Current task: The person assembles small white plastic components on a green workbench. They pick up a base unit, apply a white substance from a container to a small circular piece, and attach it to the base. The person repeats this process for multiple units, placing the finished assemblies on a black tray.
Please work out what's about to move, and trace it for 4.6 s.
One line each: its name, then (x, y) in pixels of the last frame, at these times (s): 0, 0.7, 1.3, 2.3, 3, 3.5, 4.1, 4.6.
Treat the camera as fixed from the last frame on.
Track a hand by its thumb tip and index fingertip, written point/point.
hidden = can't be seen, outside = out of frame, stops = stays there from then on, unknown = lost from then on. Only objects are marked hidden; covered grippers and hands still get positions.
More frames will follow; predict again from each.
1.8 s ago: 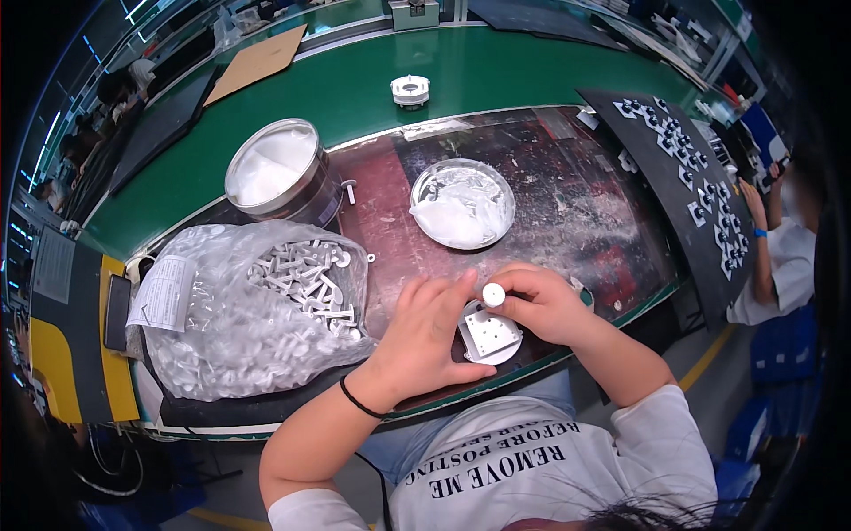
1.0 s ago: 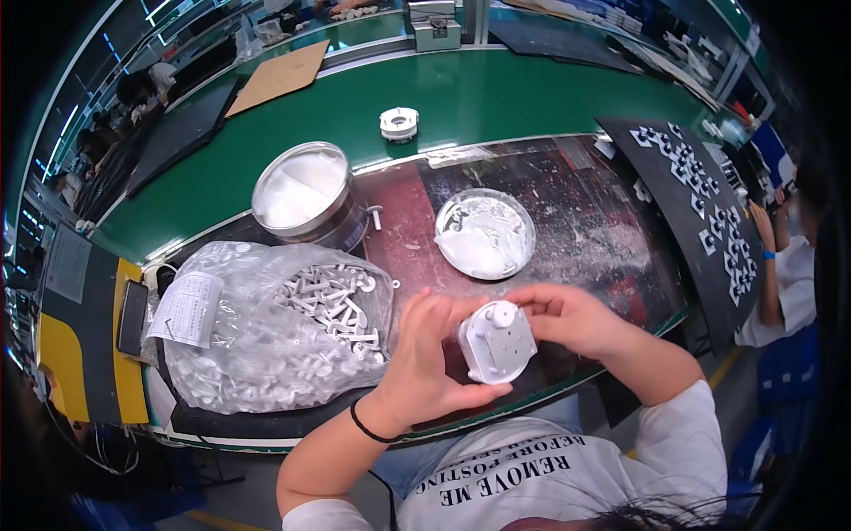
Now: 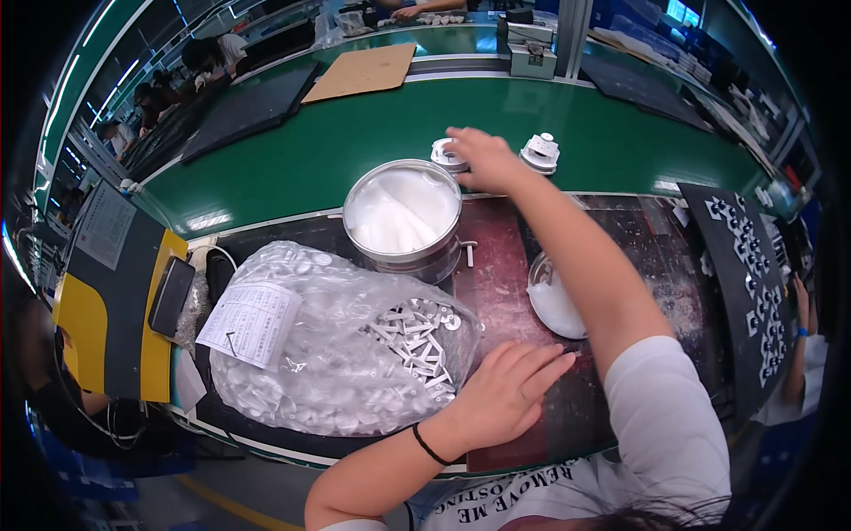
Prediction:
white round base with hole: (449, 155) (688, 114) (760, 168) (547, 414) stops
white gear with shaft: hidden hidden hidden hidden hidden hidden (435, 328) (658, 443)
left hand: (537, 396)/(569, 353) (534, 391)/(560, 358) (525, 377)/(549, 344) (512, 366)/(531, 339) (476, 343)/(486, 321) (425, 330)/(422, 313) (457, 339)/(440, 333) (644, 448)/(654, 437)
right hand: (459, 172)/(447, 148) (679, 92)/(643, 76) (787, 172)/(768, 144) (675, 321)/(645, 312) unknown

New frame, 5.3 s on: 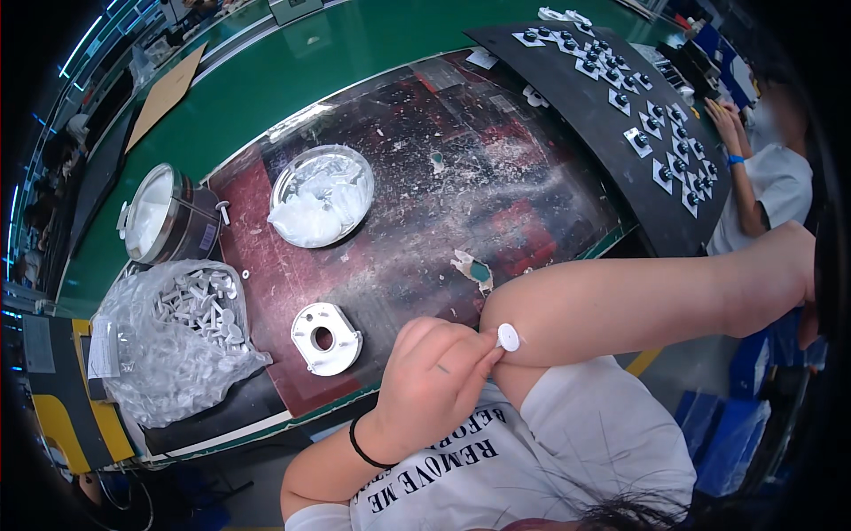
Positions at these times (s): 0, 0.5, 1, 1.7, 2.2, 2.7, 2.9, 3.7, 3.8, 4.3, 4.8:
white gear with shaft: (507, 337) (508, 336) (509, 334) (513, 333) (511, 336) (491, 331) (494, 332) (512, 334) (514, 334) (519, 345) (381, 331)
left hand: (492, 354)/(493, 339) (495, 356)/(497, 338) (493, 353)/(497, 336) (497, 352)/(502, 334) (489, 356)/(498, 337) (470, 347)/(480, 328) (474, 344)/(484, 328) (478, 351)/(498, 324) (481, 348)/(498, 326) (489, 356)/(505, 335) (371, 352)/(405, 332)

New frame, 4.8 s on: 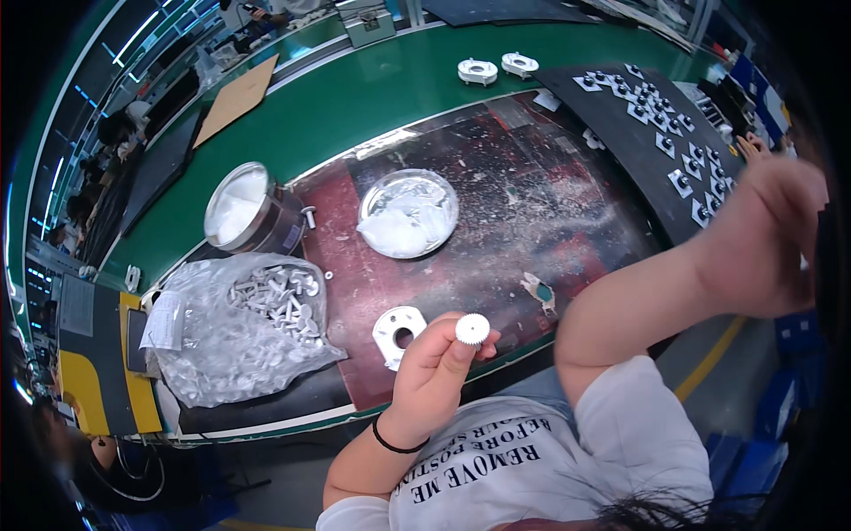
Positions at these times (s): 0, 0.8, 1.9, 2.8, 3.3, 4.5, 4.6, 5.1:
white gear with shaft: (472, 329) (419, 345) (335, 283) (334, 297) (329, 296) (347, 329) (342, 323) (336, 319)
white round base with hole: (477, 72) (477, 72) (424, 86) (515, 135) stops
white round base with hole: (519, 64) (519, 64) (466, 73) (551, 124) (559, 124) stops
square plate with black ring: hidden hidden hidden hidden (683, 183) (398, 301) (385, 296) (378, 304)
left hand: (463, 346)/(490, 333) (409, 358)/(422, 342) (329, 290)/(336, 285) (338, 307)/(341, 301) (334, 305)/(338, 303) (351, 335)/(371, 324) (343, 331)/(361, 315) (339, 326)/(351, 307)

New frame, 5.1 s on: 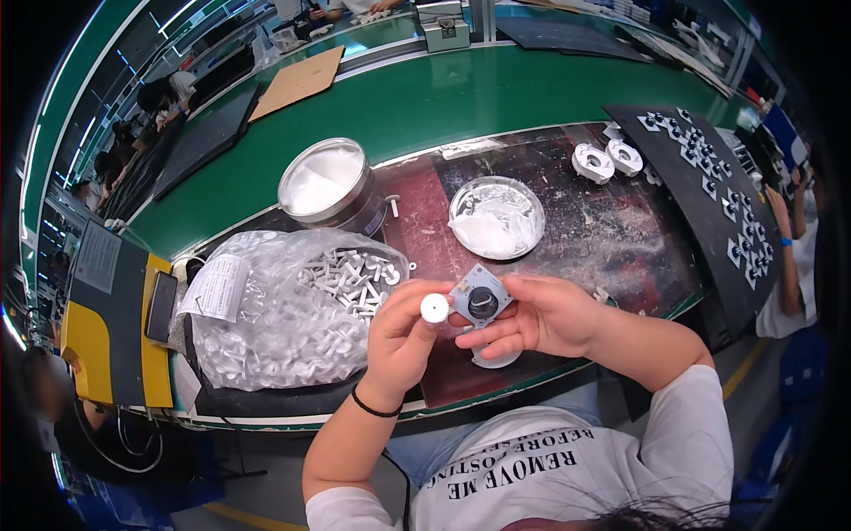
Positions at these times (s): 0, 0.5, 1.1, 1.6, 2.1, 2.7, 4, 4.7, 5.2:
white gear with shaft: (435, 308) (458, 289) (473, 294) (474, 295) (475, 296) (478, 298) (485, 303) (489, 314) (480, 313)
square plate with black ring: (480, 297) (500, 330) (491, 330) (491, 328) (491, 328) (493, 328) (487, 336) (491, 339) (496, 332)
left hand: (439, 315)/(450, 298) (452, 302)/(462, 287) (465, 307)/(476, 296) (466, 308)/(477, 297) (467, 309)/(477, 298) (469, 310)/(479, 303) (474, 318)/(483, 306) (477, 327)/(482, 314) (474, 329)/(480, 315)
right hand: (503, 276)/(458, 289) (526, 350)/(501, 323) (518, 353)/(497, 332) (518, 349)/(496, 330) (519, 349)/(497, 330) (519, 348)/(498, 330) (510, 362)/(500, 331) (508, 369)/(502, 335) (523, 342)/(519, 317)

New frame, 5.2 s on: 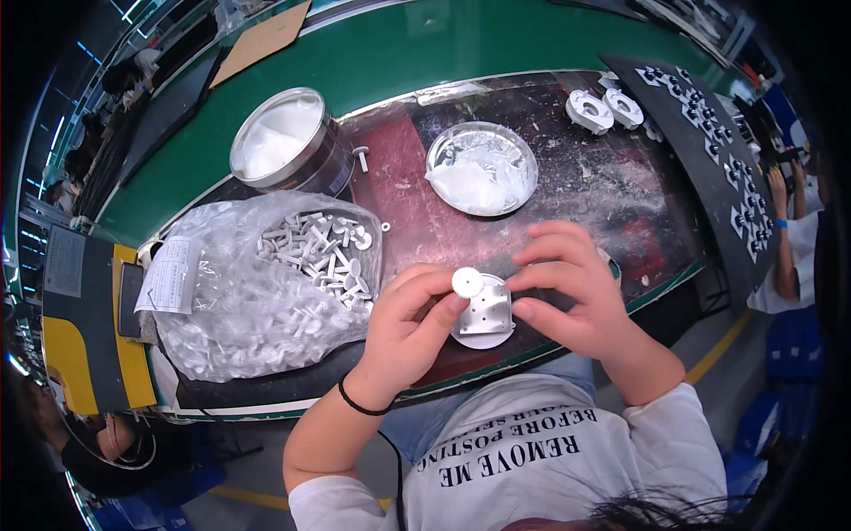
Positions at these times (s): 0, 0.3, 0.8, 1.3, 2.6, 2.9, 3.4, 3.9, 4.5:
white gear with shaft: (467, 281) (464, 285) (473, 302) (472, 300) (494, 265) (500, 266) stops
left hand: (461, 300)/(467, 283) (460, 299)/(467, 287) (466, 313)/(481, 300) (466, 312)/(478, 298) (491, 357)/(462, 235) (494, 354)/(466, 237) stops
right hand: (519, 315)/(514, 286) (513, 307)/(506, 273) (491, 328)/(480, 291) (485, 325)/(485, 277) (491, 288)/(483, 268) (495, 287)/(487, 267) stops

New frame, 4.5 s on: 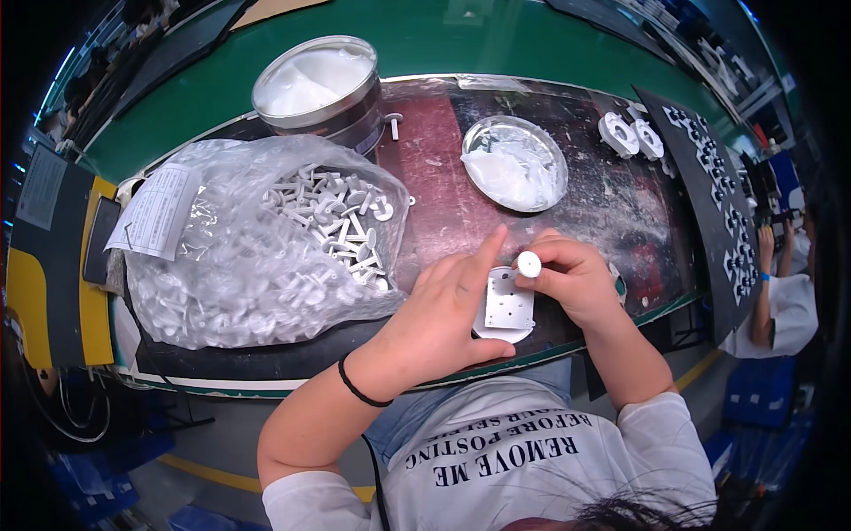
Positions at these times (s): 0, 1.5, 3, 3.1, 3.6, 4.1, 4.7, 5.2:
white round base with hole: (505, 309) (510, 310) (447, 109) (422, 78) (386, 69) (361, 67) stops
white gear with shaft: (528, 264) (549, 267) (432, 76) (409, 57) (374, 54) (352, 50) stops
white round base with hole: (617, 134) (617, 134) (617, 134) (617, 134) (617, 134) (617, 134) (601, 132) (542, 257)
square plate with black ring: (509, 303) (518, 307) (444, 98) (421, 71) (385, 62) (360, 59) stops
left hand: (502, 350)/(498, 225) (515, 344)/(517, 226) (519, 114)/(455, 35) (496, 77)/(436, 19) (462, 61)/(403, 22) (523, 177)/(542, 88) (489, 291)/(504, 244) (520, 325)/(506, 204)
right hand: (516, 284)/(513, 266) (534, 285)/(530, 267) (609, 291)/(605, 281) (605, 294)/(601, 285) (605, 300)/(600, 290) (610, 291)/(600, 281) (599, 158)/(605, 139) (574, 240)/(534, 246)

